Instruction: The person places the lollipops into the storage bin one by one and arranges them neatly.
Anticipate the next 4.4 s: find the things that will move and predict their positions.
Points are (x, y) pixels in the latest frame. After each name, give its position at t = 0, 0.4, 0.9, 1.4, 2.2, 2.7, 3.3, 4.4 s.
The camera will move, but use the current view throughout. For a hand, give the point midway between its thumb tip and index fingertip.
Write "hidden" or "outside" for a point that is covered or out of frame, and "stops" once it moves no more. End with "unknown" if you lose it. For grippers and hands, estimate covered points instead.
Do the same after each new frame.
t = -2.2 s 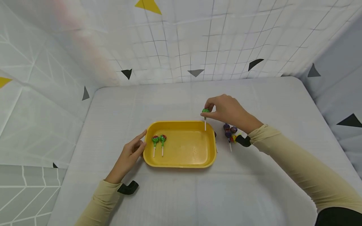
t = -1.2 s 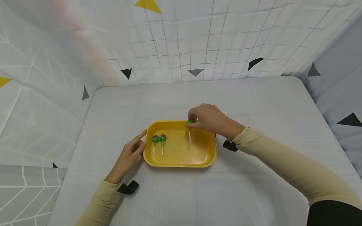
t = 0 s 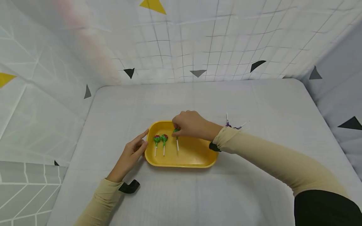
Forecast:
green lollipop: (176, 136) (175, 142) stops
right hand: (180, 135) (177, 138) (175, 140) (174, 140) (174, 140) (174, 138) (180, 129) (211, 123)

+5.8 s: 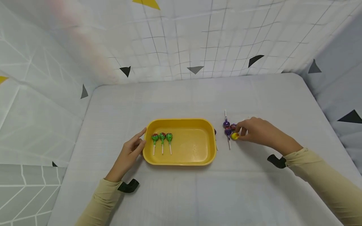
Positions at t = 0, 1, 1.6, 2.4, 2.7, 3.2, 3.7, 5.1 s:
yellow lollipop: (235, 136) (236, 141) (236, 142) (235, 140) (233, 137) (227, 133) (216, 133) (194, 135)
right hand: (240, 138) (238, 142) (238, 142) (237, 140) (235, 138) (230, 134) (219, 133) (199, 134)

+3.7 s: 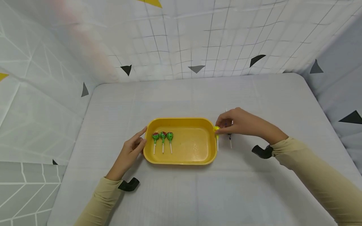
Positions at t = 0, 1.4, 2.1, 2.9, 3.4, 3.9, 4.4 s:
yellow lollipop: (217, 132) (196, 135) (186, 136) (177, 138) stops
right hand: (220, 133) (200, 134) (190, 134) (182, 135) stops

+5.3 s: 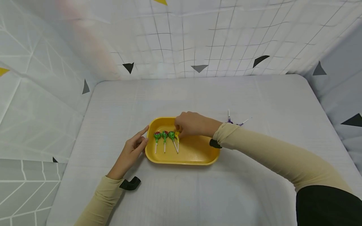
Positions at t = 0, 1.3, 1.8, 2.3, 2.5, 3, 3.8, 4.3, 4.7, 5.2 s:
right hand: (182, 135) (204, 125) (222, 123) (234, 127) (235, 130) (236, 134) (234, 137) (235, 136) (236, 135) (235, 129)

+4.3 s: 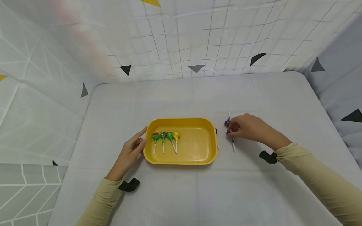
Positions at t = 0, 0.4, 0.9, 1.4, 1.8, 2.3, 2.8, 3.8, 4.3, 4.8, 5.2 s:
purple lollipop: (231, 136) (230, 134) (229, 129) (227, 127) (226, 126) (221, 124) (213, 127) (196, 135) (189, 137) (185, 139) (183, 139)
right hand: (232, 135) (233, 134) (232, 129) (231, 126) (229, 125) (224, 123) (216, 125) (198, 134) (192, 135) (189, 136) (187, 137)

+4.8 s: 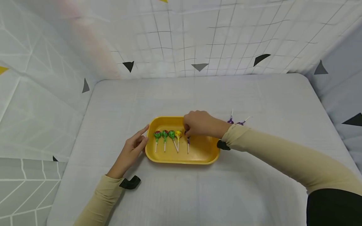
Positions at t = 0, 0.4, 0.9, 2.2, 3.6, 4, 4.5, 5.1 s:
right hand: (192, 135) (189, 136) (188, 136) (188, 134) (191, 126) (200, 121) (221, 122) (239, 127)

